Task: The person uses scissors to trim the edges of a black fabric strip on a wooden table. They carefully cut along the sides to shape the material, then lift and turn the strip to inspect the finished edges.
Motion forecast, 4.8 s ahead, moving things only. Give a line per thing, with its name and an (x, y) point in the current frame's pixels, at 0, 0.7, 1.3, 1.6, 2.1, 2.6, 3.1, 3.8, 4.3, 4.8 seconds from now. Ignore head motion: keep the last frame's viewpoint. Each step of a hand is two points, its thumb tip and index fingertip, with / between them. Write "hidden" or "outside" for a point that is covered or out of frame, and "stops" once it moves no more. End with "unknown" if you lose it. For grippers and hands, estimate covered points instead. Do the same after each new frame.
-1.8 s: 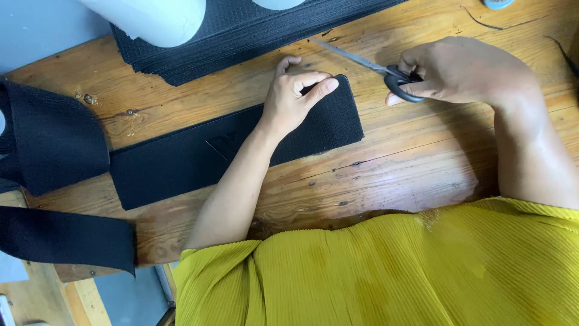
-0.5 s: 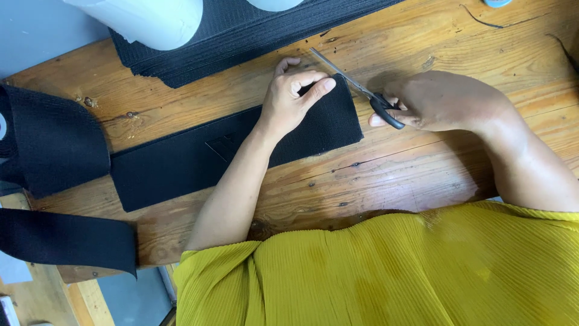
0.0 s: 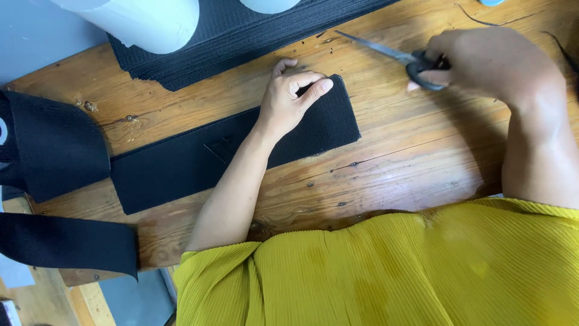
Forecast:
black-handled scissors: (403, 57) (431, 40) (431, 40) (431, 40) (431, 40) (431, 40) (431, 40) (427, 36) (432, 43) (378, 135)
right hand: (418, 79)/(435, 73) (377, 74)/(377, 70) (353, 86)/(341, 78) (347, 124)/(360, 131) (347, 127)/(364, 136) (348, 127)/(365, 136) (352, 127)/(368, 139) (435, 49)/(442, 32) (444, 62)/(468, 43) (385, 149)/(375, 158)

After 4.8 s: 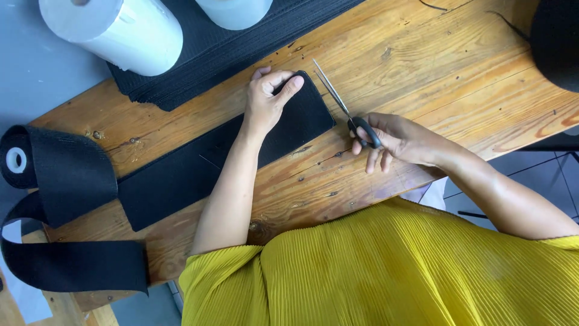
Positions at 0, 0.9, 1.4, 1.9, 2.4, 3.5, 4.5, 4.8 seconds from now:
black-handled scissors: (348, 116) (334, 119) (333, 117) (331, 114) (329, 112) stops
right hand: (358, 129)/(354, 141) (337, 129)/(344, 145) (334, 131)/(345, 143) (333, 127)/(343, 141) (331, 125)/(342, 139) (329, 131)/(339, 141) (328, 131)/(338, 138) (328, 128)/(340, 133)

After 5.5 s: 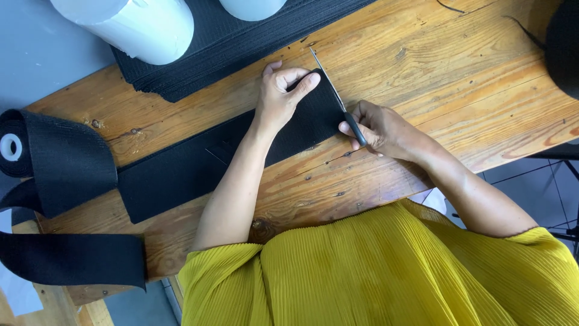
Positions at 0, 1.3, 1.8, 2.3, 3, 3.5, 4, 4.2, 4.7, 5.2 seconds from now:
black-handled scissors: (342, 106) (339, 99) (340, 98) (381, 81) (389, 46) stops
right hand: (337, 126)/(348, 130) (338, 121)/(350, 124) (339, 120)/(352, 123) (395, 103)/(411, 91) (396, 63)/(400, 54) (337, 126)/(345, 138) (342, 125)/(348, 130) (341, 126)/(346, 128) stops

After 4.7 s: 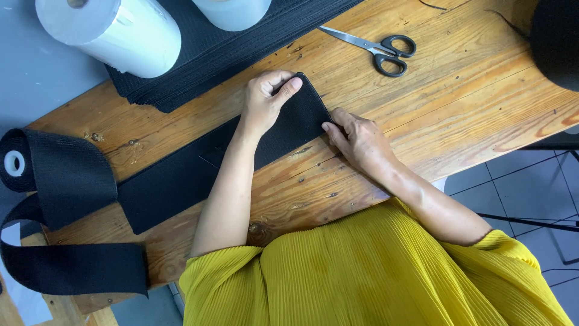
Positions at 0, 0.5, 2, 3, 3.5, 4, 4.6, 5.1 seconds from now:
black-handled scissors: (373, 47) (373, 47) (352, 98) (336, 123) (332, 118) (330, 117) (331, 116) (338, 122)
right hand: (329, 126)/(332, 129) (326, 126)/(331, 132) (355, 128)/(351, 136) (340, 139)/(347, 158) (335, 135)/(343, 156) (333, 134)/(344, 154) (336, 133)/(342, 151) (338, 135)/(348, 154)

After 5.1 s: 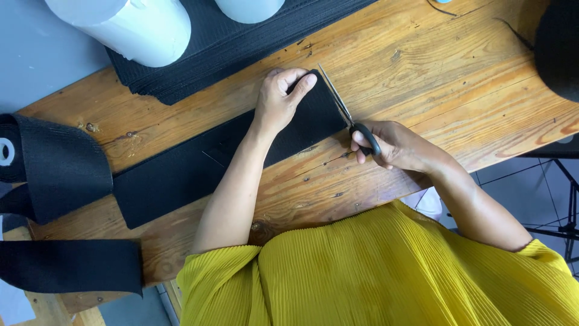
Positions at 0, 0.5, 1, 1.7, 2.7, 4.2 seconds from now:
black-handled scissors: (350, 120) (347, 118) (344, 116) (343, 114) (342, 113) (341, 110)
right hand: (348, 134)/(356, 154) (346, 131)/(353, 152) (343, 130)/(352, 151) (341, 133)/(351, 152) (342, 134)/(350, 149) (338, 130)/(351, 143)

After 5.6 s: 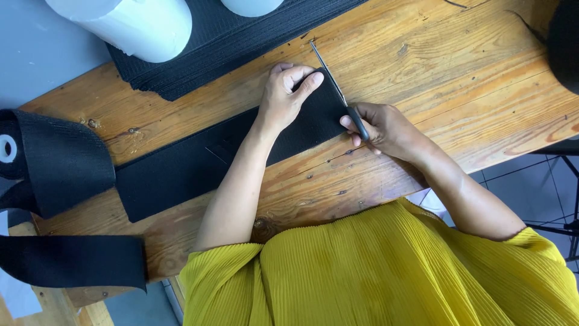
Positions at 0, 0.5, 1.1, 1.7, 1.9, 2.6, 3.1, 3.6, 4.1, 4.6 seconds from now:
black-handled scissors: (344, 100) (376, 75) (373, 56) (372, 56) (372, 56) (366, 56) (369, 55) (350, 80) (346, 82) (345, 83)
left hand: (324, 74)/(322, 81) (312, 75)/(311, 82) (316, 77)/(313, 88) (324, 81)/(326, 80) (323, 81)/(323, 78) (324, 81)/(323, 79) (323, 82)/(323, 77) (322, 79)/(319, 79) stops
right hand: (339, 122)/(346, 133) (391, 98)/(410, 77) (386, 75)/(402, 53) (337, 86)/(328, 68) (340, 82)/(333, 67) (383, 77)/(399, 54) (382, 78)/(384, 61) (359, 108)/(371, 88) (359, 114)/(369, 88) (354, 117)/(366, 90)

